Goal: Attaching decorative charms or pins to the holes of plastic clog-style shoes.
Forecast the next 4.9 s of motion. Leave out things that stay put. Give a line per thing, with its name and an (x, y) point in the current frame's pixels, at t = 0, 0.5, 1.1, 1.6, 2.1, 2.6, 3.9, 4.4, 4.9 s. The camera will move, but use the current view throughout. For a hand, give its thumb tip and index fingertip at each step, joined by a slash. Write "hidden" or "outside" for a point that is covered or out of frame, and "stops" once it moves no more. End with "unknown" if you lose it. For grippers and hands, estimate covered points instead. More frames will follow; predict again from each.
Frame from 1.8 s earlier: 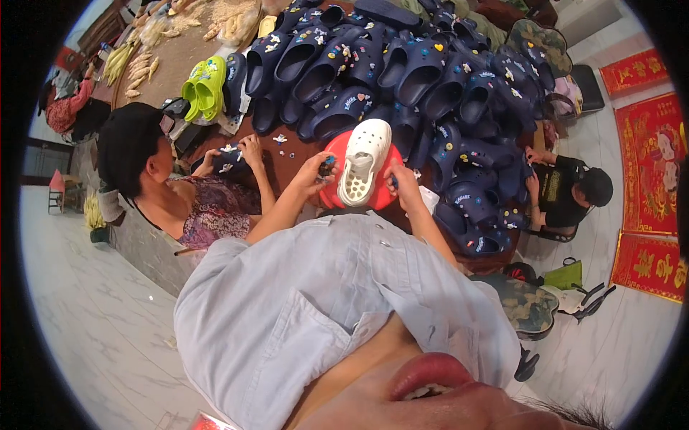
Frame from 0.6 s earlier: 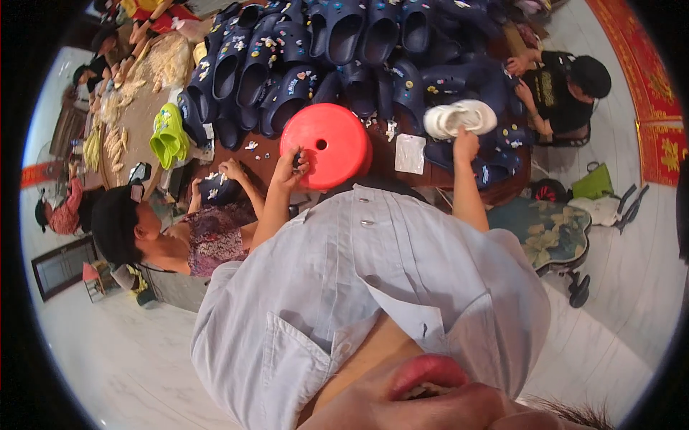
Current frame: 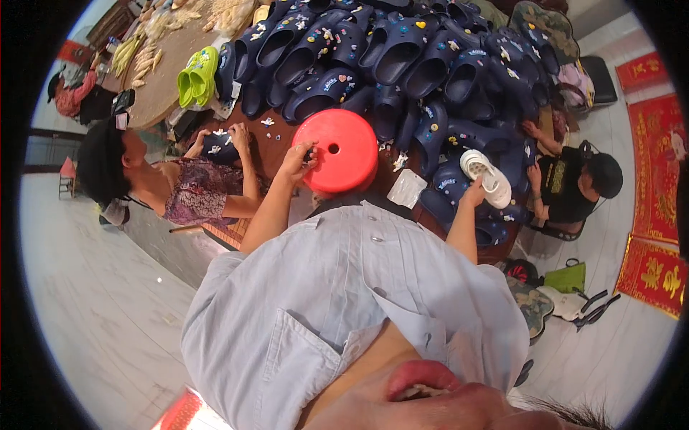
navy clog: (403, 51) (403, 51) (398, 50) (387, 58) (320, 137) (305, 128) stops
navy clog: (433, 67) (433, 67) (435, 58) (432, 49) (363, 119) (354, 132) (350, 138) stops
white figure charm: (453, 44) (453, 44) (453, 44) (437, 35) (361, 88) (359, 98) stops
yellow heart charm: (421, 25) (421, 25) (421, 25) (397, 23) (314, 94) (306, 100) stops
round yellow charm: hidden (296, 151) (306, 148) (313, 153) (279, 151) hidden hidden hidden hidden
left hand: (312, 141)/(317, 143) (308, 145)/(311, 149) (320, 143)/(323, 149) (326, 147)/(329, 154) (292, 141)/(297, 145) (331, 161)/(331, 150) (343, 163)/(332, 147) stops
right hand: (482, 177)/(476, 184) (446, 154)/(439, 160) (410, 59)/(429, 65) (414, 61)/(424, 68) (350, 127)/(364, 130) (341, 168)/(348, 162) (380, 128)/(384, 129) (386, 112)/(387, 124) (380, 115)/(384, 115)

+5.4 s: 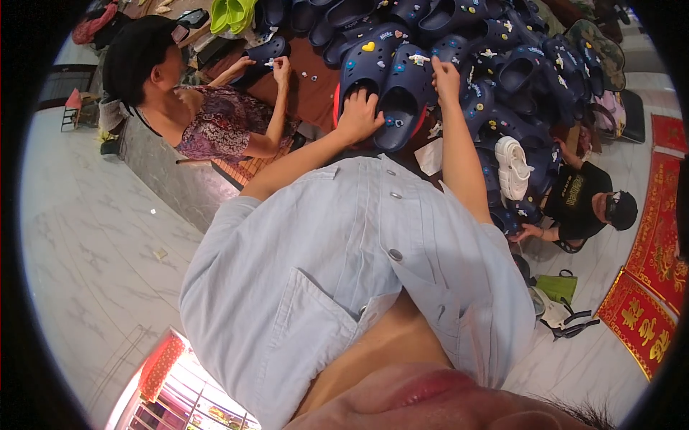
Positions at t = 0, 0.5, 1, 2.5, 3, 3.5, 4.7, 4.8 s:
white figure charm: (420, 59) (416, 56) (438, 68) hidden hidden hidden hidden hidden
right hand: (432, 59)/(434, 69) (409, 57)/(423, 52) (444, 61)/(439, 61) (438, 114)/(439, 114) (430, 72)/(436, 63) (348, 55)/(348, 53) (374, 43)/(384, 39) (376, 49)/(390, 45)

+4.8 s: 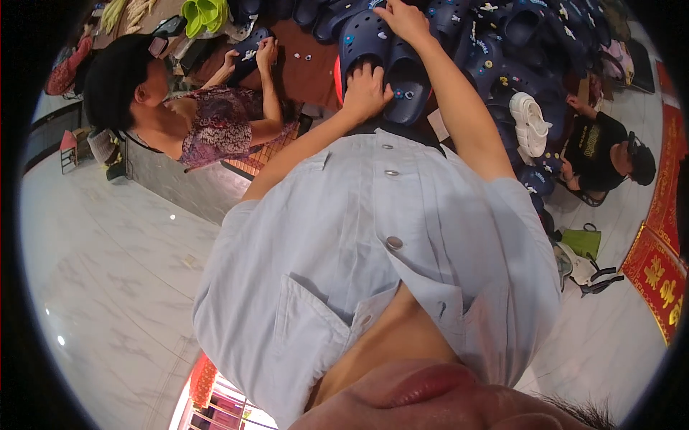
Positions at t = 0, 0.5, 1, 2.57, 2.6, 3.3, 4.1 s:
left hand: (388, 88)/(378, 75) (390, 88)/(380, 71) (391, 87)/(382, 70) (392, 89)/(382, 70) (392, 89)/(382, 70) (388, 87)/(378, 70) (372, 69)/(373, 64)
right hand: (370, 18)/(384, 12) (380, 33)/(384, 25) (384, 24)/(384, 28) (385, 16)/(373, 16) (399, 16)/(387, 16) (443, 96)/(440, 95) (454, 81)/(450, 76)

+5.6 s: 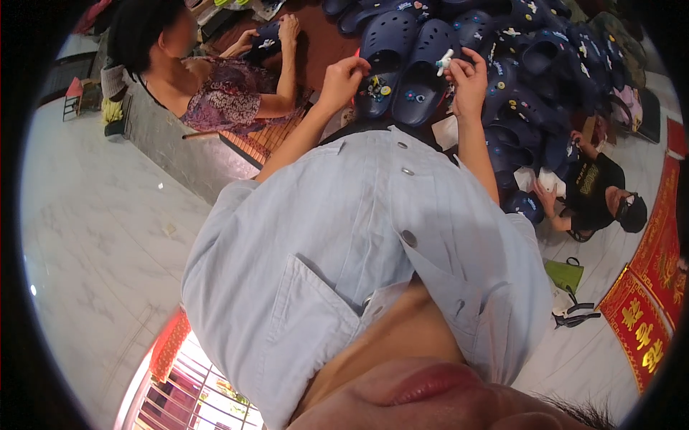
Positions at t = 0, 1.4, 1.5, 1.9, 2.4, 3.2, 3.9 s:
navy clog: (383, 62) (385, 44) (383, 47) stops
navy clog: (424, 73) (429, 65) (428, 66) (426, 68) (424, 73) (434, 63) (429, 65)
white figure charm: (444, 62) (443, 29) (440, 29) (441, 34) (441, 32) (446, 35) (446, 35)
left hand: (359, 71)/(368, 65) (405, 86)/(412, 71) (404, 88)/(411, 74) (409, 94)/(415, 79) (411, 88)/(421, 74) (383, 88)/(405, 71) (381, 89)/(382, 84)
right hand: (453, 63)/(459, 55) (446, 41)/(448, 35) (444, 41)/(446, 37) (446, 39)/(450, 38) (439, 39)/(443, 40) (406, 64)/(409, 53) (405, 64)/(409, 51)

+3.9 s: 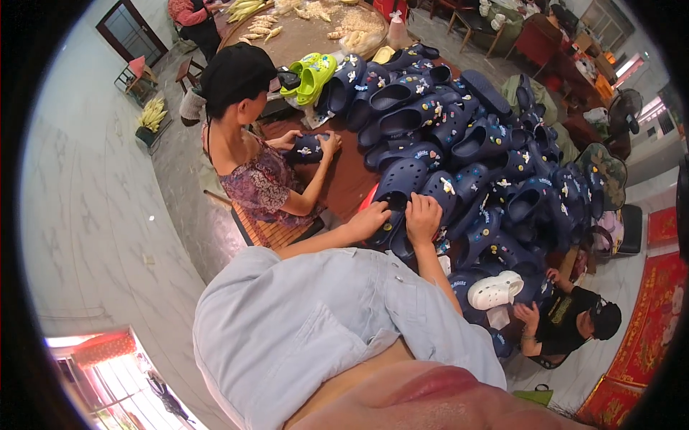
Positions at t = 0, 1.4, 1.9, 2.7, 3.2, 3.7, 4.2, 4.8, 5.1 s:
left hand: (385, 222)/(387, 218) (405, 162)/(403, 160) (412, 164)/(411, 159) (406, 167)/(414, 165) (409, 170)/(413, 165) (408, 162)/(410, 160) (408, 165)/(414, 156) stops

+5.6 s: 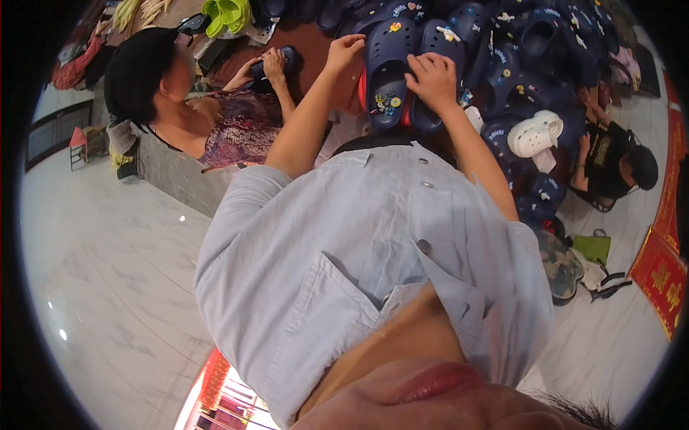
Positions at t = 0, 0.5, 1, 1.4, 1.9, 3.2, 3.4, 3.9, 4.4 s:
left hand: (364, 41)/(366, 36) (369, 68)/(373, 62) (386, 103)/(386, 99) (382, 100)/(384, 97) (384, 99)/(380, 95) (379, 84)/(378, 77) (364, 47)/(363, 47) (380, 38)/(376, 40) (376, 44)/(374, 40)

